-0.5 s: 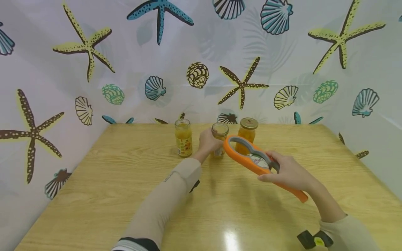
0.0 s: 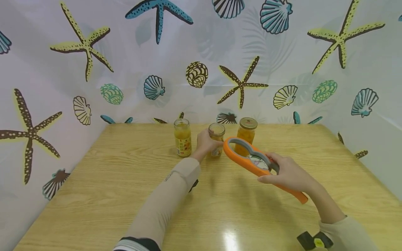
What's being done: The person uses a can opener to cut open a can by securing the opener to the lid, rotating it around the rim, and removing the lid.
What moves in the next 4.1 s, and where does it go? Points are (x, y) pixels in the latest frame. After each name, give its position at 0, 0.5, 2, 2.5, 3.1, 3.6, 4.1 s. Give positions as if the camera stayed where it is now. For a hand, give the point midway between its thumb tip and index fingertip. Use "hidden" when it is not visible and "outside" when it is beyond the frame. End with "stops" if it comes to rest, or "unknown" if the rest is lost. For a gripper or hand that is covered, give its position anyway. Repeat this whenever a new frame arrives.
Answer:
orange and gray jar opener: (259, 165) (258, 166) (253, 160) (252, 163) (250, 164) stops
white metal jar lid: (258, 163) (258, 164) (253, 159) (252, 161) (250, 163) stops
left hand: (220, 137) (220, 137) (244, 154) (249, 150) (249, 150) (249, 150) (250, 157)
right hand: (256, 166) (256, 165) (252, 163) (249, 163) (247, 166) stops

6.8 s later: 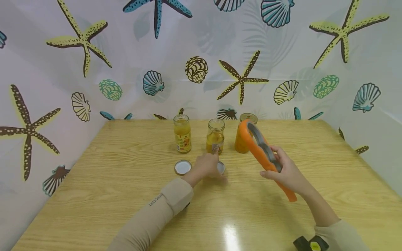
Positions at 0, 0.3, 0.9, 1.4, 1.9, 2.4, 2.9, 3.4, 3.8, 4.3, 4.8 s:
orange and gray jar opener: (265, 155) (265, 163) (279, 175) (283, 177) (287, 177) (289, 180) (289, 182) (288, 182) (288, 183) stops
left hand: (222, 170) (221, 172) (221, 173) (219, 173) (221, 170) (229, 164) (237, 151) (242, 132) (244, 126) (246, 124) (248, 129)
right hand: (261, 158) (261, 165) (276, 174) (280, 176) (284, 177) (287, 180) (287, 181) (285, 182) stops

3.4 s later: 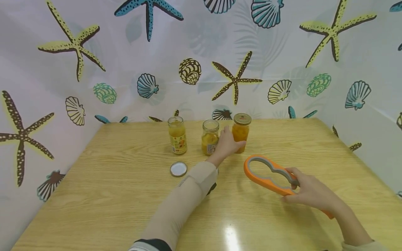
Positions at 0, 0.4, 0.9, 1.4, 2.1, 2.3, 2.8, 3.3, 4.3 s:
orange and gray jar opener: (281, 181) (281, 182) (281, 183) (281, 184) (284, 182) (284, 181) (284, 180) (282, 179) (276, 168)
tall glass jar of orange fruit: (240, 135) (240, 135) (240, 135) (240, 135) (241, 138) (243, 137) (243, 146) (234, 155) (231, 171)
gold metal jar lid: (242, 119) (242, 119) (242, 119) (243, 119) (244, 123) (246, 122) (247, 129) (238, 137) (234, 152)
left hand: (236, 133) (238, 126) (240, 125) (242, 129) (243, 131) (245, 131) (247, 140) (239, 150) (236, 163)
right hand: (279, 181) (280, 181) (279, 182) (279, 183) (281, 182) (281, 181) (281, 179) (280, 179) (274, 168)

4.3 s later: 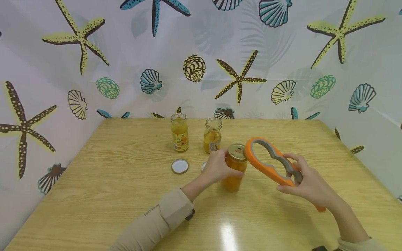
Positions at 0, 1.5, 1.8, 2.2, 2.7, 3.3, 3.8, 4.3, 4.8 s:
orange and gray jar opener: (279, 168) (251, 160) stops
tall glass jar of orange fruit: (234, 170) (239, 178) stops
gold metal jar lid: (238, 151) (245, 160) stops
left hand: (239, 162) (246, 171) stops
right hand: (277, 168) (251, 161) (250, 160) (248, 159) stops

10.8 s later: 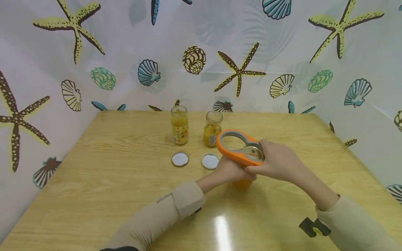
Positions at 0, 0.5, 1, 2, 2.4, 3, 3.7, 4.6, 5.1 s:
orange and gray jar opener: (253, 153) (254, 154) (259, 150) (280, 152) (283, 156) (284, 160) (283, 161) (280, 162) (277, 160)
tall glass jar of orange fruit: (245, 173) (245, 174) (246, 173) (246, 152) (244, 139) (247, 129) (246, 127) stops
gold metal jar lid: (252, 153) (254, 154) (258, 149) (278, 151) (281, 155) (282, 160) (281, 161) (278, 160) (275, 160)
left hand: (253, 166) (255, 165) (255, 166) (251, 145) (247, 130) (249, 126) (249, 123) (247, 128) (261, 147)
right hand: (251, 159) (251, 158) (255, 156) (271, 156) (274, 159) (275, 163) (274, 164) (271, 163) (268, 160)

